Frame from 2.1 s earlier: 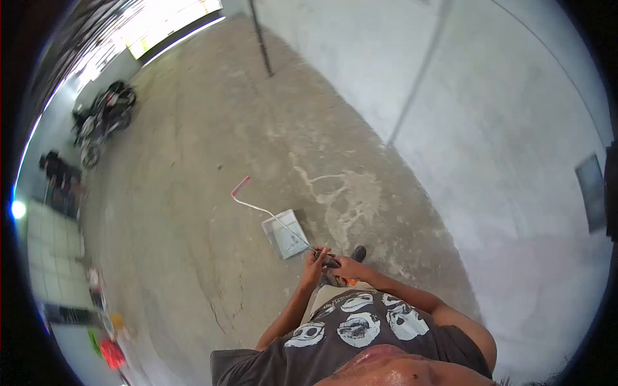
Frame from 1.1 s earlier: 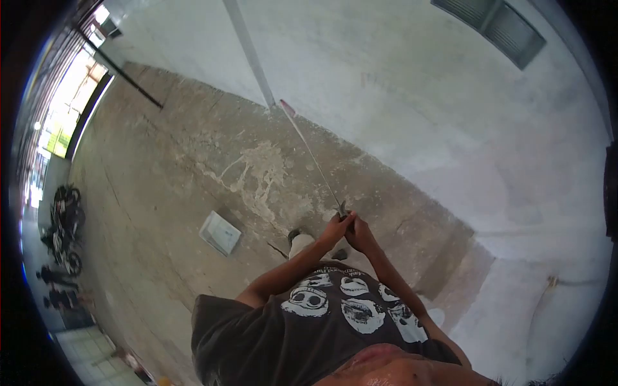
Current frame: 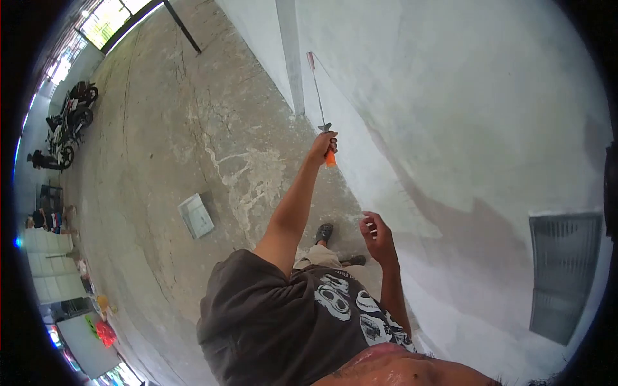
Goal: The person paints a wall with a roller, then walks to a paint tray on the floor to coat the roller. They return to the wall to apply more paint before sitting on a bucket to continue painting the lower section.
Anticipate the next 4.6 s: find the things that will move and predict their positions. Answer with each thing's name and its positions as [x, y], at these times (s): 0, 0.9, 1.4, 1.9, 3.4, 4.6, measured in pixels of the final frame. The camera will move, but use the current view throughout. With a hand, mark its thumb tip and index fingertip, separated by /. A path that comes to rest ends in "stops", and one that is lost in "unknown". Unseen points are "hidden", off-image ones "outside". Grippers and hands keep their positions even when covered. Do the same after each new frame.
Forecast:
long-handled paint roller: [321, 108] [320, 104] [318, 107] [323, 105] [344, 133] [325, 101]
left hand: [336, 135]/[333, 136] [336, 136]/[333, 140] [334, 140]/[332, 143] [339, 142]/[337, 146] [363, 179]/[359, 177] [331, 125]/[336, 140]
right hand: [361, 225]/[366, 215] [372, 223]/[373, 218] [373, 226]/[374, 222] [375, 236]/[377, 233] [377, 239]/[379, 237] [378, 246]/[381, 244]

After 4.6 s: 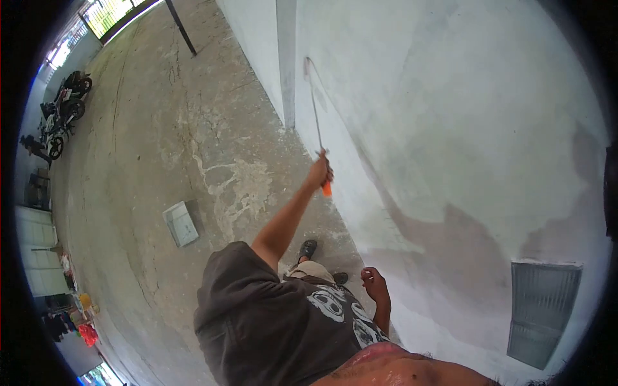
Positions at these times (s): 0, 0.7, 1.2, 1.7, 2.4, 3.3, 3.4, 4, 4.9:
long-handled paint roller: [318, 125] [339, 168] [344, 176] [355, 191] [376, 233] [374, 253] [373, 249] [381, 266] [337, 191]
left hand: [322, 151]/[326, 167] [347, 205]/[351, 222] [356, 208]/[355, 221] [294, 241]/[301, 245] [288, 276]/[295, 278] [261, 306]/[270, 306] [262, 307]/[271, 306] [327, 311]/[330, 312] [354, 226]/[349, 225]
right hand: [362, 273]/[365, 271] [358, 270]/[360, 268] [351, 226]/[351, 236] [359, 244]/[365, 251] [380, 282]/[384, 287] [374, 296]/[378, 300] [374, 293]/[378, 296] [381, 311]/[383, 315] [377, 297]/[381, 286]

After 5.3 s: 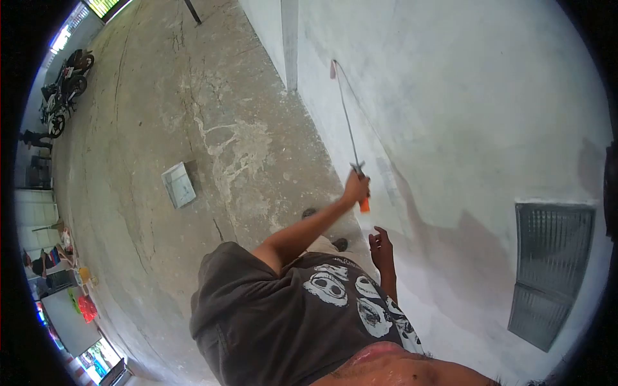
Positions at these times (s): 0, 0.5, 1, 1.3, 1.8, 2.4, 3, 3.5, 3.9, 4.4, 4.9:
long-handled paint roller: [351, 135] [350, 148] [354, 150] [339, 116] [340, 116] [335, 115] [340, 116] [351, 128] [370, 174] [398, 248] [402, 273]
left hand: [367, 178]/[363, 173] [358, 196]/[354, 182] [371, 200]/[366, 191] [357, 153]/[351, 152] [358, 157]/[353, 154] [350, 157]/[345, 155] [358, 155]/[353, 152] [370, 169]/[365, 167] [385, 217]/[381, 216] [410, 281]/[404, 279] [405, 314]/[398, 311]
right hand: [371, 236]/[376, 228] [376, 234]/[379, 228] [379, 233]/[381, 229] [383, 238]/[383, 235] [382, 239]/[381, 237] [376, 240]/[377, 238] [374, 237]/[374, 235] [378, 251]/[378, 249] [384, 285]/[383, 283] [400, 343]/[394, 348] [401, 327]/[401, 323]

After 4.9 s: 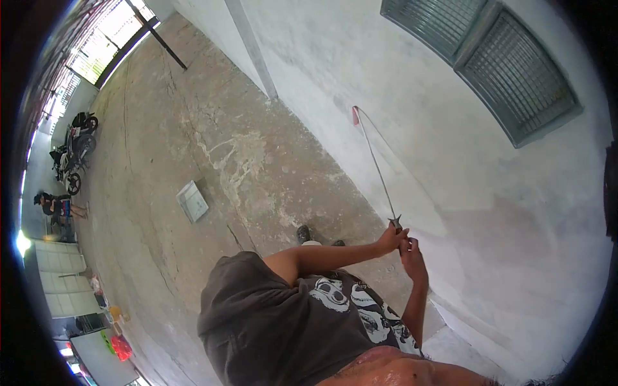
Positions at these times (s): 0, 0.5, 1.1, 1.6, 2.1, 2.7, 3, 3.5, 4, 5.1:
long-handled paint roller: [380, 177] [361, 162] [359, 163] [354, 145] [383, 166] [392, 182] [398, 194] [404, 202] [412, 225] [361, 172]
left hand: [407, 231]/[400, 230] [351, 182]/[352, 186] [371, 205]/[365, 189] [326, 193]/[325, 187] [301, 191]/[301, 191] [310, 197]/[310, 198] [319, 213]/[319, 214] [343, 254]/[341, 253] [358, 252]/[355, 250] [296, 243]/[297, 244]
right hand: [404, 241]/[407, 244] [372, 219]/[379, 223] [368, 221]/[376, 222] [365, 197]/[370, 201] [399, 223]/[402, 227] [408, 235]/[411, 239] [414, 246]/[416, 250] [418, 247]/[421, 251] [425, 273]/[428, 275] [377, 222]/[380, 225]

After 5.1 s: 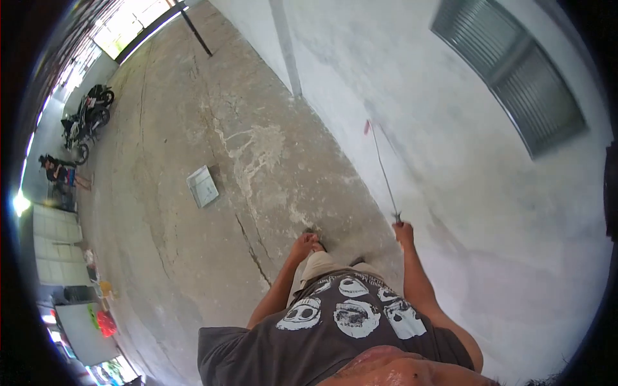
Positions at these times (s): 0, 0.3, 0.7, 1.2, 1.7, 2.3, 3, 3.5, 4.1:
long-handled paint roller: [383, 175] [356, 194] [256, 123] [209, 153] [150, 150] [186, 166] [176, 179] [183, 178] [182, 188]
left hand: [315, 235]/[314, 237] [293, 210]/[295, 211] [253, 192]/[257, 192] [213, 199]/[218, 200] [199, 211]/[205, 212] [158, 225]/[163, 224] [165, 231]/[170, 233] [165, 225]/[168, 226] [155, 233]/[157, 236]
right hand: [393, 224]/[396, 228] [364, 235]/[368, 243] [294, 166]/[298, 157] [238, 162]/[242, 163] [178, 148]/[181, 143] [200, 168]/[205, 167] [183, 182]/[187, 181] [186, 185]/[189, 179] [184, 198]/[186, 191]

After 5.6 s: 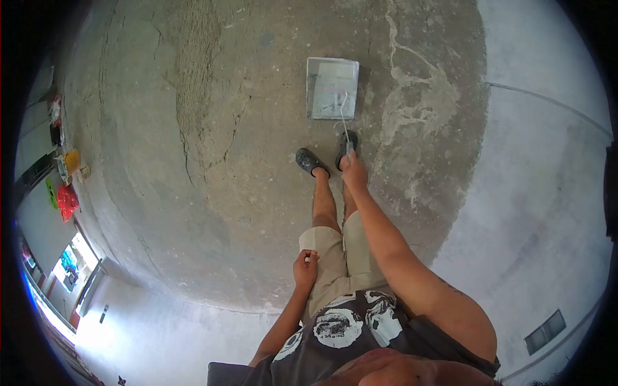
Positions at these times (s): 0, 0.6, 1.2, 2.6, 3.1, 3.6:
long-handled paint roller: [346, 128] [357, 126] [423, 218] [478, 299] [473, 307] [450, 312]
left hand: [314, 253]/[314, 254] [233, 292]/[230, 266] unknown
right hand: [347, 163]/[354, 151] [361, 159]/[366, 146] [415, 254]/[426, 241] [404, 302]/[397, 300] [392, 307]/[386, 305] [376, 313]/[370, 311]

